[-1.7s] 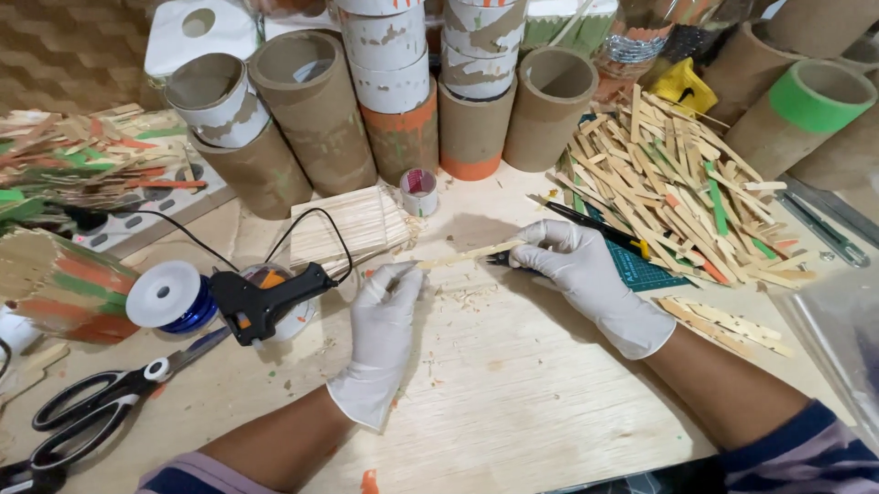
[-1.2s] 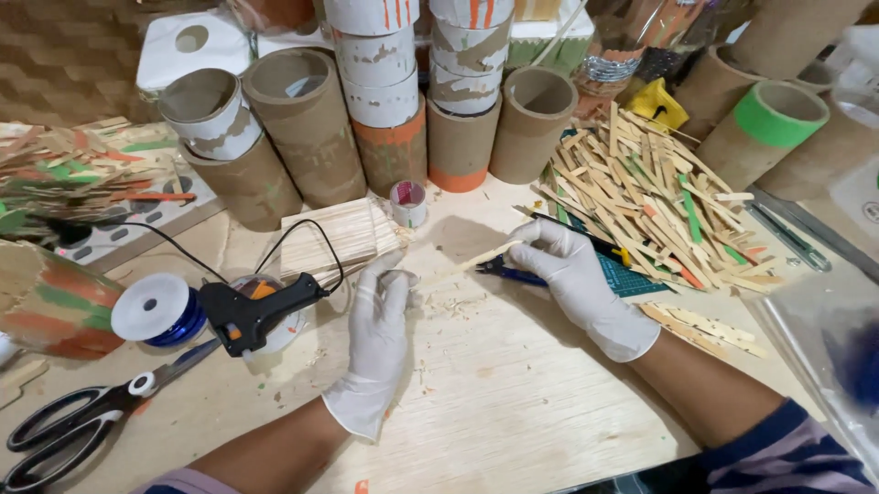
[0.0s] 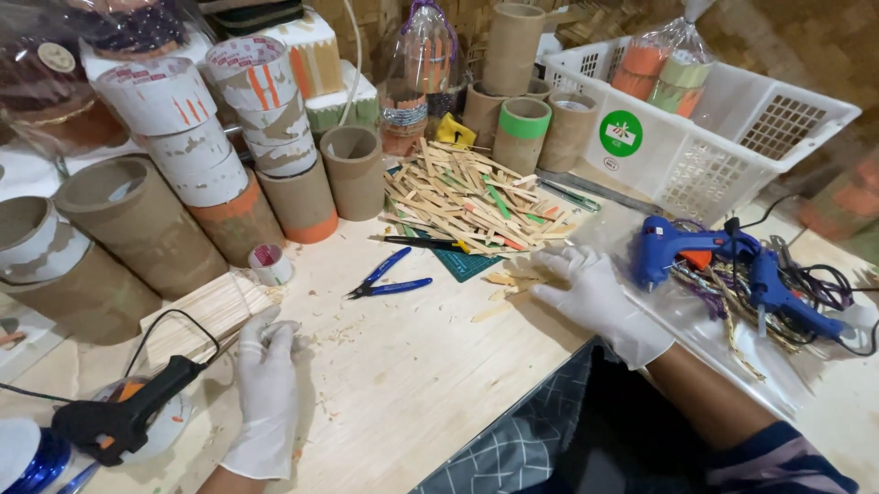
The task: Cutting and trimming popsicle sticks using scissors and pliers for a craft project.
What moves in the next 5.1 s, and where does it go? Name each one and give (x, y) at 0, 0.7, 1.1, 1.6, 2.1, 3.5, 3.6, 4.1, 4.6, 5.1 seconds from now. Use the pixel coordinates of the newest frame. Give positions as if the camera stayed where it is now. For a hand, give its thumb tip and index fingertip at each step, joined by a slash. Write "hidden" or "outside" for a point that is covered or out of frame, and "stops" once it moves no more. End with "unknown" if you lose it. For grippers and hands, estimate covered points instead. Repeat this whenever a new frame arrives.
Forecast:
right hand: (530, 288)/(531, 255) (535, 267)/(531, 260) (542, 257)/(536, 258) (554, 253)/(560, 255) (539, 267)/(547, 267) (544, 226)/(546, 243) (524, 219)/(532, 241) (495, 208)/(501, 216) (547, 261)/(555, 255) (554, 266)/(549, 257)

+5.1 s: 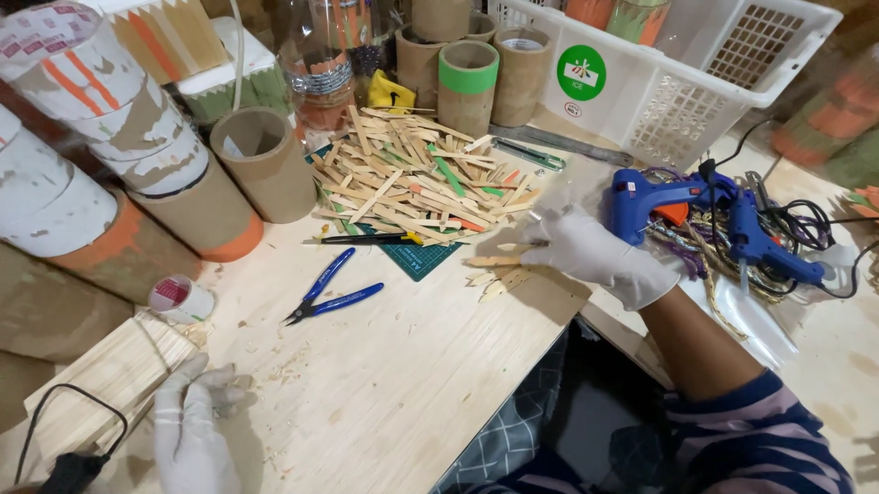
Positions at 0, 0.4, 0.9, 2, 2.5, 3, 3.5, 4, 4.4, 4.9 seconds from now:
tan popsicle stick: (503, 261) (502, 248) (496, 243) hidden hidden hidden hidden hidden hidden hidden
pointed popsicle stick: hidden hidden hidden hidden hidden hidden hidden hidden (431, 180) (413, 198)
left hand: (196, 388)/(201, 360) (199, 388)/(201, 362) (201, 387)/(208, 362) (204, 390)/(216, 364) (204, 392)/(218, 367) (207, 390)/(223, 364) (211, 388)/(227, 363) (223, 386)/(239, 362) stops
right hand: (520, 254)/(513, 241) (516, 253)/(522, 243) (509, 245)/(511, 235) (516, 267)/(517, 246) (530, 219)/(526, 217) (535, 203)/(541, 201) (472, 213)/(483, 202) (475, 198)/(483, 202) (468, 202)/(473, 203) (453, 222)/(457, 229)

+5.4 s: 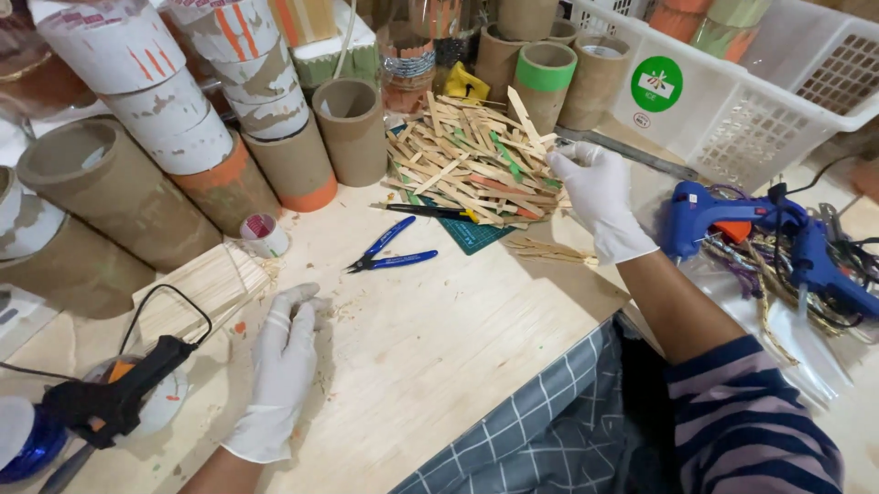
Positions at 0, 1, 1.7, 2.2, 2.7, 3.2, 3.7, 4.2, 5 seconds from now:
black and white scissors: (62, 475) (62, 475) (62, 475) (62, 475) (62, 475) (62, 475) (62, 475) (62, 475) outside
round-ended popsicle stick: hidden hidden (579, 139) (451, 205) (300, 283) (288, 286) (290, 277) (223, 302) outside
left hand: (304, 307)/(317, 292) (303, 306)/(318, 292) (302, 308)/(316, 290) (317, 306)/(319, 288) (312, 302)/(313, 298) (304, 301)/(314, 309) (305, 297)/(317, 311) (248, 328)/(272, 340) outside
right hand: (553, 157)/(549, 161) (579, 165)/(593, 181) (620, 93)/(623, 108) (488, 120)/(493, 113) (340, 310)/(342, 304) (419, 182)/(413, 178) (408, 223)/(411, 210) (391, 227)/(386, 223) outside

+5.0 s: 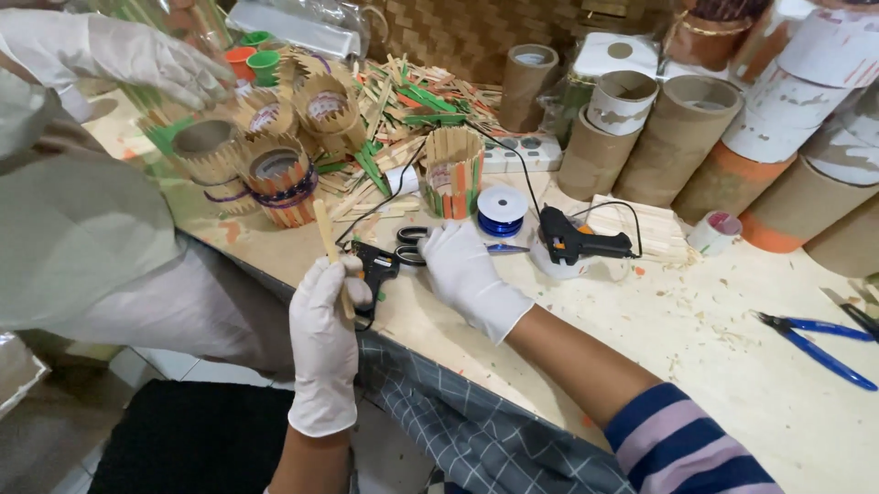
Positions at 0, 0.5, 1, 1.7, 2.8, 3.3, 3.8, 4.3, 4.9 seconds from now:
black and white scissors: (442, 247) (482, 281) (692, 369) (722, 337) (773, 300) (787, 327) (779, 340) (734, 357) (738, 360)
round-ended popsicle stick: (331, 250) (275, 282) (437, 272) (723, 278) (719, 296) (704, 297) (714, 301) (702, 320) (709, 325)
left hand: (338, 267)/(358, 260) (295, 301)/(318, 291) (440, 292)/(452, 299) (707, 296)/(721, 294) (705, 312)/(721, 292) (701, 303)/(702, 316) (715, 311)/(714, 285) (705, 319)/(708, 300) (714, 325)/(718, 299)
right hand: (430, 267)/(430, 254) (489, 300)/(501, 292) (728, 443)/(700, 411) (728, 365)/(748, 325) (759, 328)/(759, 321) (793, 373)/(750, 338) (745, 337)/(782, 339) (710, 374)/(727, 371) (711, 374)/(733, 376)

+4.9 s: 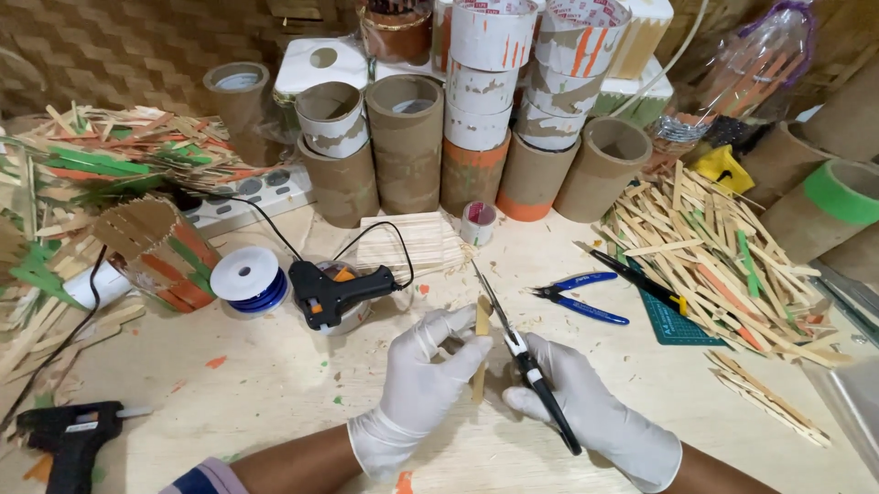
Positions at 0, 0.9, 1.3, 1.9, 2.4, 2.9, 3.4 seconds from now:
left hand: (485, 342)/(481, 312) (488, 346)/(480, 324) (492, 348)/(486, 324) (492, 349)/(485, 325) (492, 346)/(484, 320) (499, 344)/(498, 317) (499, 343)/(489, 316)
right hand: (499, 392)/(521, 379) (493, 393)/(502, 377) (495, 392)/(504, 379) (501, 389)/(514, 392) (503, 393)/(537, 398) (518, 394)/(520, 376) (519, 394)/(527, 372)

